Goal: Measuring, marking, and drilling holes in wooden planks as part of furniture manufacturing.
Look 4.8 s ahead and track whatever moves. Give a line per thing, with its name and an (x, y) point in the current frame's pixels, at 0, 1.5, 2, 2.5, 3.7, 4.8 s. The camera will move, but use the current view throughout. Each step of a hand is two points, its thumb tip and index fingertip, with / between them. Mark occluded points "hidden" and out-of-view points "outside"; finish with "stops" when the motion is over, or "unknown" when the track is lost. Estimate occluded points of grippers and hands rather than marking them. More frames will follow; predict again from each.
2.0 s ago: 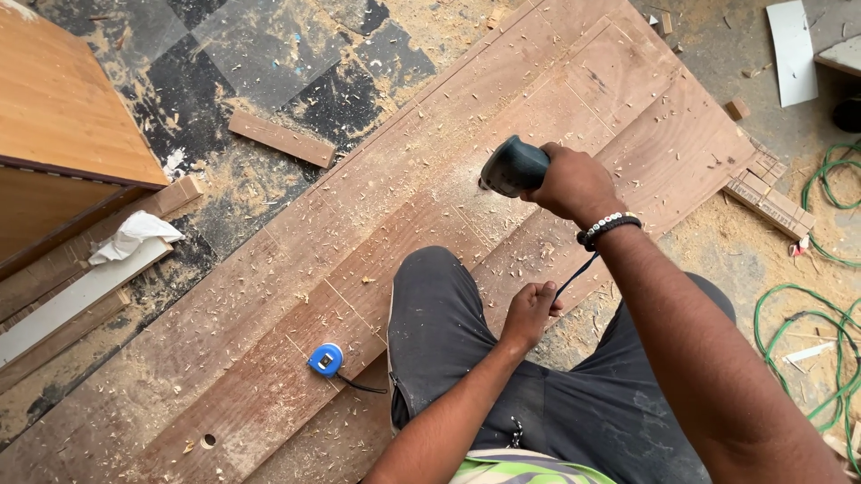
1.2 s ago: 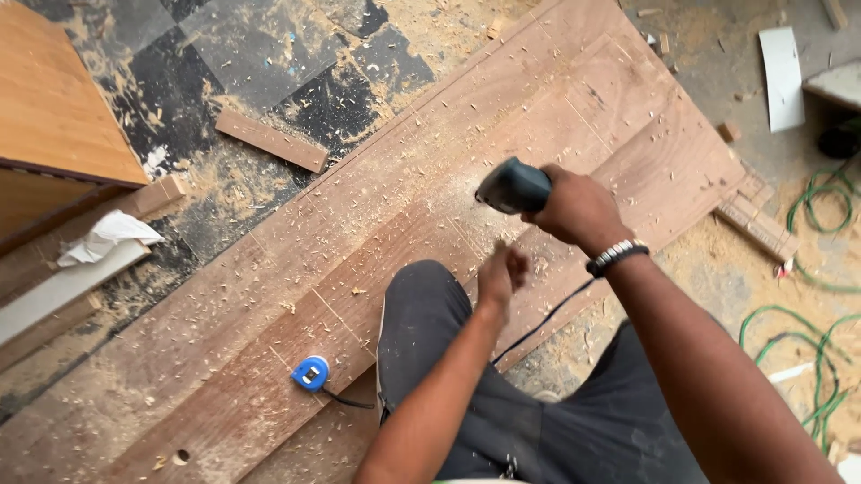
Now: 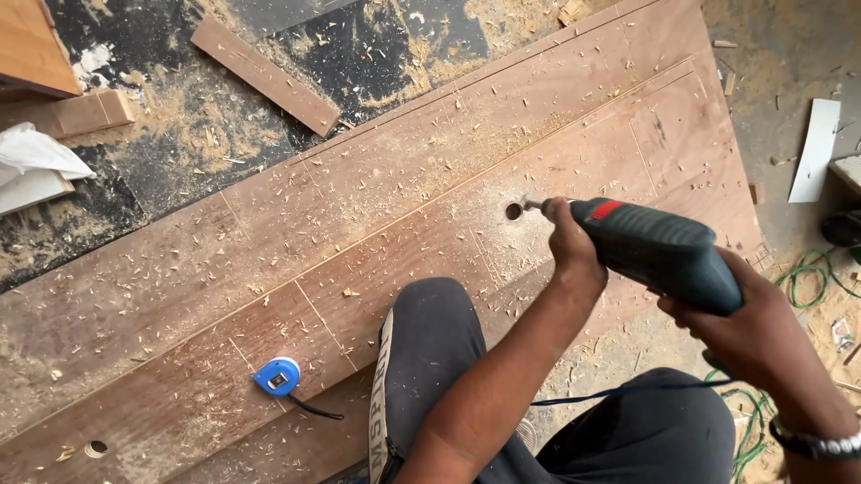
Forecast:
dark green electric drill: (646, 245) (628, 302) (609, 317) (616, 324) (560, 340) (560, 340)
blue tape measure: (277, 376) (284, 369) (288, 367) (290, 368) outside (375, 403)
left hand: (550, 203)/(590, 208) (338, 338)/(265, 327) (338, 337)/(266, 328) (332, 340)/(266, 334) outside/(630, 439) (376, 358)/(369, 364)
right hand: (666, 315)/(693, 262) (615, 330)/(612, 321) (639, 352)/(606, 336) (645, 353)/(613, 332) (621, 428)/(584, 393) (788, 360)/(798, 338)

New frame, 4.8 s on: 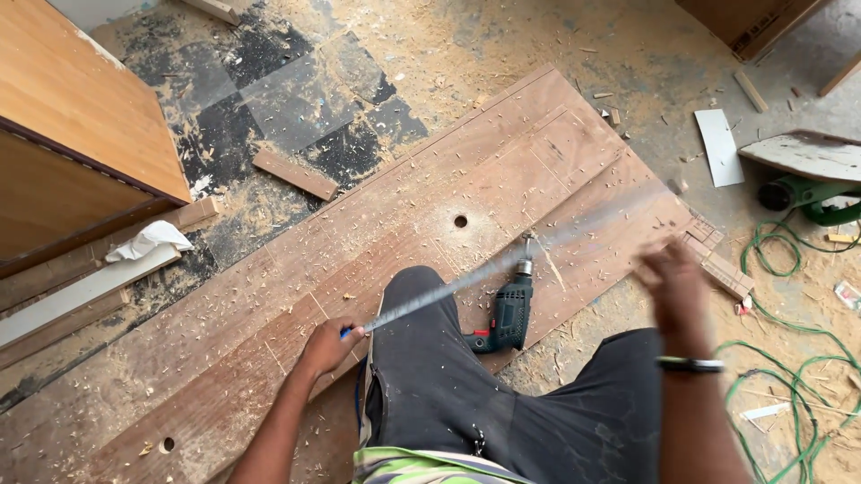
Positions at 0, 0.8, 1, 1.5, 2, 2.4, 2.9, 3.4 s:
blue tape measure: (346, 332) (511, 362) (514, 335) (529, 342) (530, 324) (527, 314) (536, 318) (537, 315)
left hand: (360, 328)/(357, 338) (506, 329)/(516, 336) (517, 334)/(514, 333) (364, 298)/(319, 283) (392, 315)/(329, 292) (371, 311)/(328, 294) (395, 312)/(330, 291) (389, 311)/(330, 291)
right hand: (647, 251)/(657, 238) (504, 322)/(492, 326) (522, 313)/(511, 321) (521, 309)/(517, 320) (527, 293)/(525, 307) (523, 285)/(527, 295) (532, 286)/(534, 300) (527, 287)/(531, 300)

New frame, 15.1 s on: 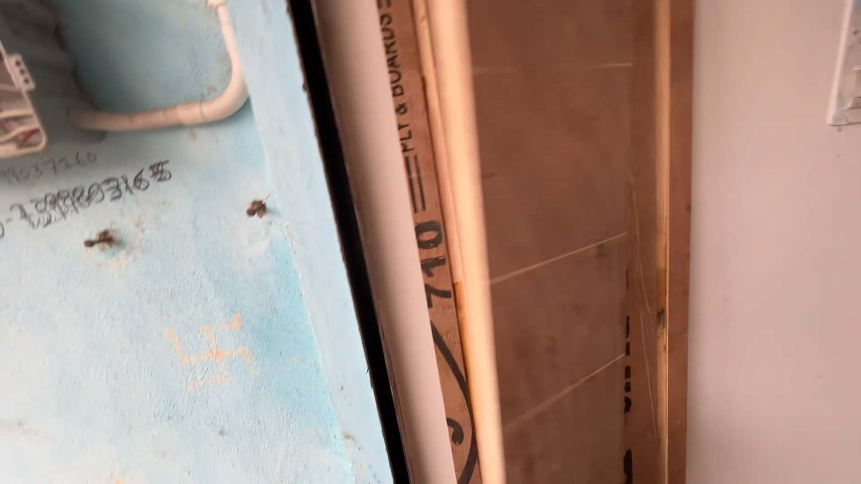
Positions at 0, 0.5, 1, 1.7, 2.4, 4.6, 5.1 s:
bundle of plain plywood planks: (572, 242) (725, 289) outside outside outside outside outside

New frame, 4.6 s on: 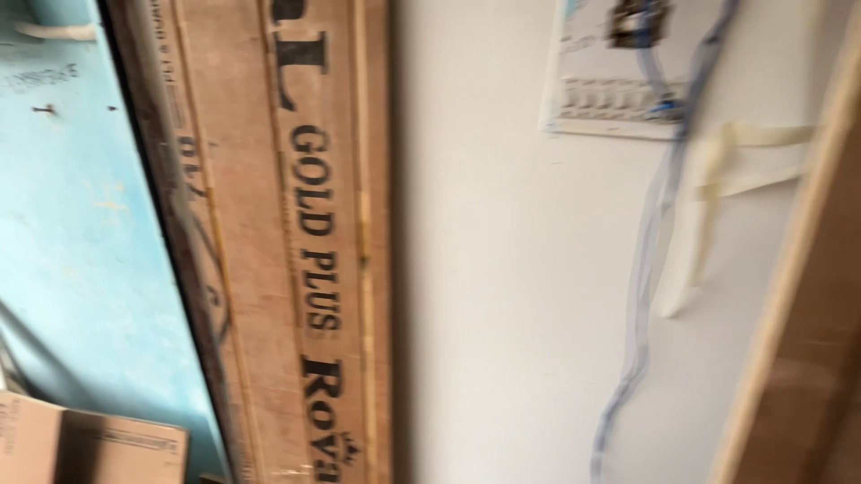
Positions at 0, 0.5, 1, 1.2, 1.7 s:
plywood plank printed Royal Gold Plus: (330, 242) (330, 242) (328, 231) (339, 227) (302, 214)

